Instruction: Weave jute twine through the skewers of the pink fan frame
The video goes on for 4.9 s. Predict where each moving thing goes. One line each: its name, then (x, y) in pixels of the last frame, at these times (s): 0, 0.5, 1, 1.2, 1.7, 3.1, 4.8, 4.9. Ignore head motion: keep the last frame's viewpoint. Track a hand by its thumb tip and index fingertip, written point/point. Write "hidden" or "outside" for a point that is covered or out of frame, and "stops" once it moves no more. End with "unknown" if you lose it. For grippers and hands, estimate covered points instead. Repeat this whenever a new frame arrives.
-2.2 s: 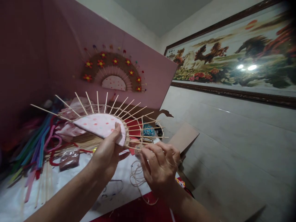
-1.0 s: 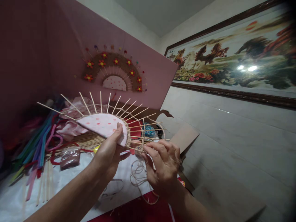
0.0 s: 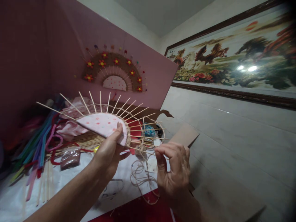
pink fan frame with skewers: (105, 125) (104, 123) (106, 122) (105, 121) (109, 122) (145, 136) (135, 146) (132, 147)
jute twine strand: (146, 166) (145, 164) (139, 158) (139, 160) (140, 167) (172, 136) (122, 169) (121, 174)
left hand: (126, 124)/(128, 132) (126, 123)/(128, 131) (127, 124)/(130, 130) (127, 123)/(129, 129) (128, 124)/(131, 129) (151, 133)/(163, 136) (112, 176)/(107, 169) (111, 177)/(106, 171)
right hand: (161, 151)/(158, 152) (141, 176)/(139, 192) (140, 158)/(135, 158) (140, 158)/(137, 163) (137, 172)/(133, 182) unknown

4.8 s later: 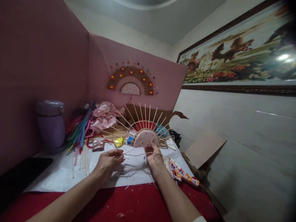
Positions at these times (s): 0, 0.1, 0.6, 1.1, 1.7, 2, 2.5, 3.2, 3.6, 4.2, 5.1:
pink fan frame with skewers: (146, 138) (144, 139) (147, 138) (148, 139) (143, 140) (143, 139) (131, 131) (121, 121) (129, 130) (122, 139) hidden
jute twine strand: (135, 154) (134, 157) (134, 164) (136, 157) (136, 155) (136, 153) (146, 148) (147, 157) (148, 135) (158, 138) (151, 160)
left hand: (127, 156)/(123, 151) (126, 157)/(123, 152) (127, 154)/(125, 153) (125, 159)/(125, 153) (130, 146)/(129, 140) (134, 138)/(130, 131) (128, 124)/(126, 123) (126, 104)/(123, 100) (143, 113)/(144, 106) (140, 126)/(145, 116) unknown
right hand: (150, 138)/(151, 139) (149, 139)/(150, 140) (151, 139)/(154, 139) (153, 140)/(155, 140) (148, 140)/(150, 140) (147, 140)/(148, 140) (149, 139)/(140, 143) (160, 140)/(158, 147) (140, 110)/(142, 114) (157, 100)/(161, 103) (162, 138)/(164, 139)

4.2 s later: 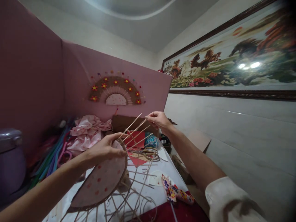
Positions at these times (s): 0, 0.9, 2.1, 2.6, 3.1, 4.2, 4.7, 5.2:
pink fan frame with skewers: (105, 176) hidden (114, 191) (114, 196) (115, 198) stops
jute twine strand: (149, 162) (143, 188) (144, 179) (144, 182) (144, 181) (146, 185) (147, 187) (149, 184)
right hand: (144, 116)/(149, 119) (153, 158)/(156, 158) (137, 155)/(141, 155) (141, 155)/(139, 157) (142, 158)/(138, 157) (144, 162)/(140, 162) stops

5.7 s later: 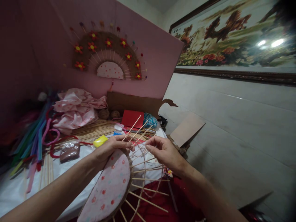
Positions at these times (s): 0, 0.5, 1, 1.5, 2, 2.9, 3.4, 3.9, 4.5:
right hand: (146, 145)/(146, 147) (151, 147)/(148, 148) (154, 146)/(146, 144) (154, 145)/(145, 144) (151, 144)/(147, 142) (151, 148)/(144, 142) (152, 151)/(142, 147) (152, 150)/(141, 146) (154, 143)/(148, 140)

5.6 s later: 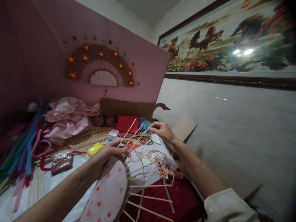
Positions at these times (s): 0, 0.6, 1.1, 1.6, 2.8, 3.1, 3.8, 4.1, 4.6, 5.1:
pink fan frame with skewers: (108, 188) (107, 191) (106, 189) (106, 190) (107, 191) (106, 191) (100, 188) (100, 187) (101, 187) (103, 190)
jute twine strand: (154, 157) (155, 158) (153, 157) (150, 160) (151, 158) (151, 158) (150, 156) (149, 156) (149, 156) (140, 158)
left hand: (129, 148)/(131, 141) (129, 148)/(132, 142) (128, 148)/(131, 142) (128, 148)/(129, 142) (128, 149)/(130, 147) (128, 148)/(129, 148) (121, 143)/(122, 141) (120, 142)/(120, 141) (121, 142)/(120, 140) (124, 143)/(126, 142)
right hand: (150, 128)/(150, 130) (158, 135)/(155, 135) (162, 145)/(155, 144) (160, 164)/(152, 165) (162, 160)/(154, 158) (160, 161)/(154, 159) (159, 151)/(155, 152) (158, 151)/(153, 152) (158, 152)/(154, 152) (144, 152)/(136, 144)

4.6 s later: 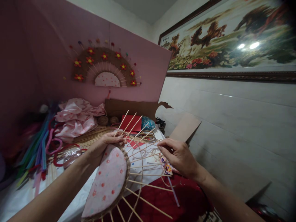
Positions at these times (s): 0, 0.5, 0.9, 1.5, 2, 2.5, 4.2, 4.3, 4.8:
pink fan frame with skewers: (109, 178) (111, 180) (113, 181) (113, 181) (114, 181) (113, 181) (124, 155) (122, 157) (126, 162)
jute twine strand: (153, 151) (144, 152) (141, 151) (143, 150) (143, 150) (144, 149) (158, 131) (159, 134) (160, 142)
left hand: (125, 138)/(125, 137) (128, 139)/(130, 138) (131, 140)/(134, 139) (132, 141)/(136, 141) (133, 141)/(136, 140) (132, 140)/(135, 140) (172, 150)/(179, 150) (171, 155)/(178, 154) (172, 167)/(174, 153)
right hand: (161, 147)/(157, 147) (147, 146)/(140, 140) (142, 147)/(134, 142) (139, 142)/(139, 143) (139, 142)/(139, 143) (144, 141)/(144, 143) (128, 146)/(127, 136) unknown

